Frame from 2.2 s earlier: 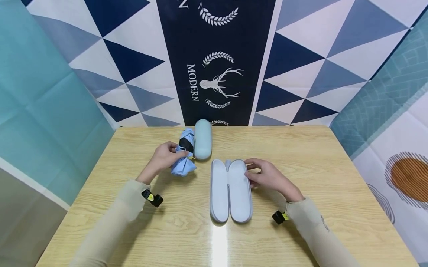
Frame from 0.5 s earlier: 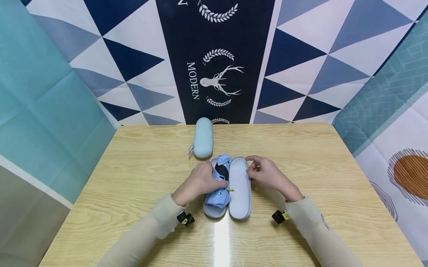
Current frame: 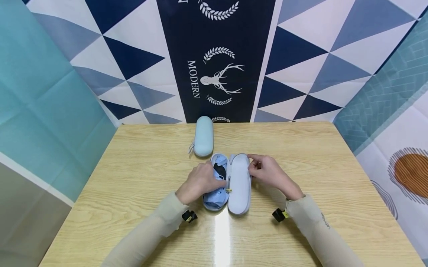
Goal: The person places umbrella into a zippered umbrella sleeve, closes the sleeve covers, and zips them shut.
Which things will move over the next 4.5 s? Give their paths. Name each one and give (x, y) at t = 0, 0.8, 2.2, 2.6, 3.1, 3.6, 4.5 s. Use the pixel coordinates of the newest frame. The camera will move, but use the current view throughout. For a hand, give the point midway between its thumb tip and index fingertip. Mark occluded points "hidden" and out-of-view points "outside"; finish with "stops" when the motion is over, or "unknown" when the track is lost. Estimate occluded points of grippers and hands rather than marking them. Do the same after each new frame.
blue zippered umbrella case: (228, 184) (224, 181) (226, 180) (225, 181) (224, 182) (222, 182) (221, 177)
left hand: (227, 179) (221, 166) (223, 170) (223, 169) (229, 172) (231, 173) (229, 165)
right hand: (256, 162) (246, 162) (240, 170) (238, 171) (235, 170) (232, 169) (237, 164)

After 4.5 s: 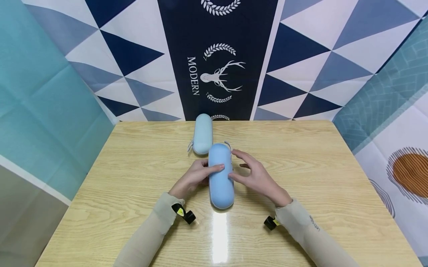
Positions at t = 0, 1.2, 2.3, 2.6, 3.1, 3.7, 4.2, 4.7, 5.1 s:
right hand: (237, 163) (238, 166) (240, 170) (241, 171) (240, 171) (240, 171) (240, 173) (239, 176) (238, 177)

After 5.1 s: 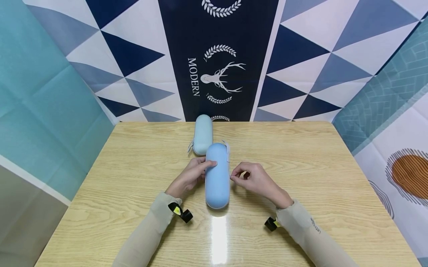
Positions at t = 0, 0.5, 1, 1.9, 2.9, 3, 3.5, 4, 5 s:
blue zippered umbrella case: (217, 176) (217, 176) (217, 175) (215, 172) (212, 169) (212, 169) (212, 167) (211, 165) (216, 163)
left hand: (223, 160) (223, 161) (223, 160) (220, 158) (216, 155) (216, 154) (215, 154) (214, 151) (215, 149)
right hand: (238, 178) (239, 180) (239, 182) (238, 186) (237, 190) (237, 191) (237, 194) (234, 196) (233, 172)

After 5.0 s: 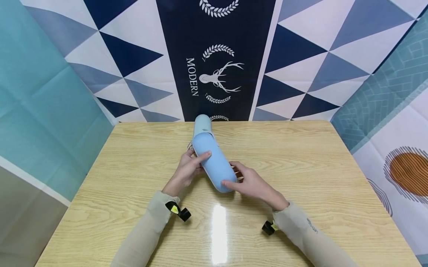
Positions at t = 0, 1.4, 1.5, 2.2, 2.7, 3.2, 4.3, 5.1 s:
blue zippered umbrella case: (215, 162) (224, 187) (224, 192) (221, 194) (222, 196) (222, 199) (221, 189) (222, 180)
left hand: (214, 149) (225, 164) (229, 171) (233, 183) (232, 186) (232, 189) (229, 177) (225, 162)
right hand: (232, 171) (245, 158) (243, 159) (238, 154) (238, 158) (239, 161) (244, 157) (240, 156)

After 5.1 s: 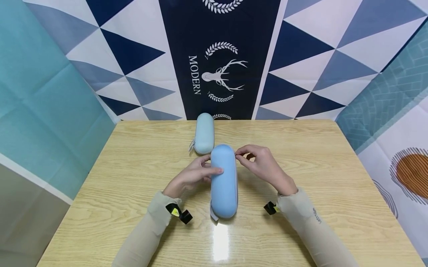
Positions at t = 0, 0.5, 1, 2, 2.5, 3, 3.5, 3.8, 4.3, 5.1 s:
blue zippered umbrella case: (224, 181) (224, 181) (223, 182) (222, 178) (222, 176) (220, 176) (216, 172) (217, 171) (214, 168) (209, 162)
left hand: (228, 162) (228, 162) (229, 163) (227, 161) (226, 159) (224, 160) (220, 156) (219, 155) (216, 153) (209, 147)
right hand: (243, 156) (244, 156) (246, 157) (245, 162) (245, 163) (244, 165) (241, 170) (241, 171) (240, 173) (240, 178)

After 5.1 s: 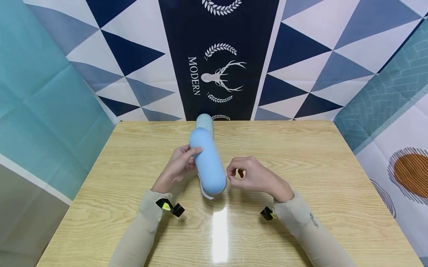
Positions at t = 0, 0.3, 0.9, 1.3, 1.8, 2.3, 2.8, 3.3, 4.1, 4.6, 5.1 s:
blue zippered umbrella case: (208, 162) (208, 160) (210, 158) (211, 154) (219, 165) (219, 184) (220, 192) (220, 195) (220, 202) (220, 199) (220, 194)
left hand: (208, 147) (208, 146) (207, 145) (205, 143) (208, 151) (229, 184) (231, 193) (232, 197) (233, 205) (232, 201) (232, 195)
right hand: (239, 178) (239, 178) (228, 166) (233, 160) (242, 157) (240, 164) (235, 171) (239, 174) (243, 180) (245, 173) (246, 165)

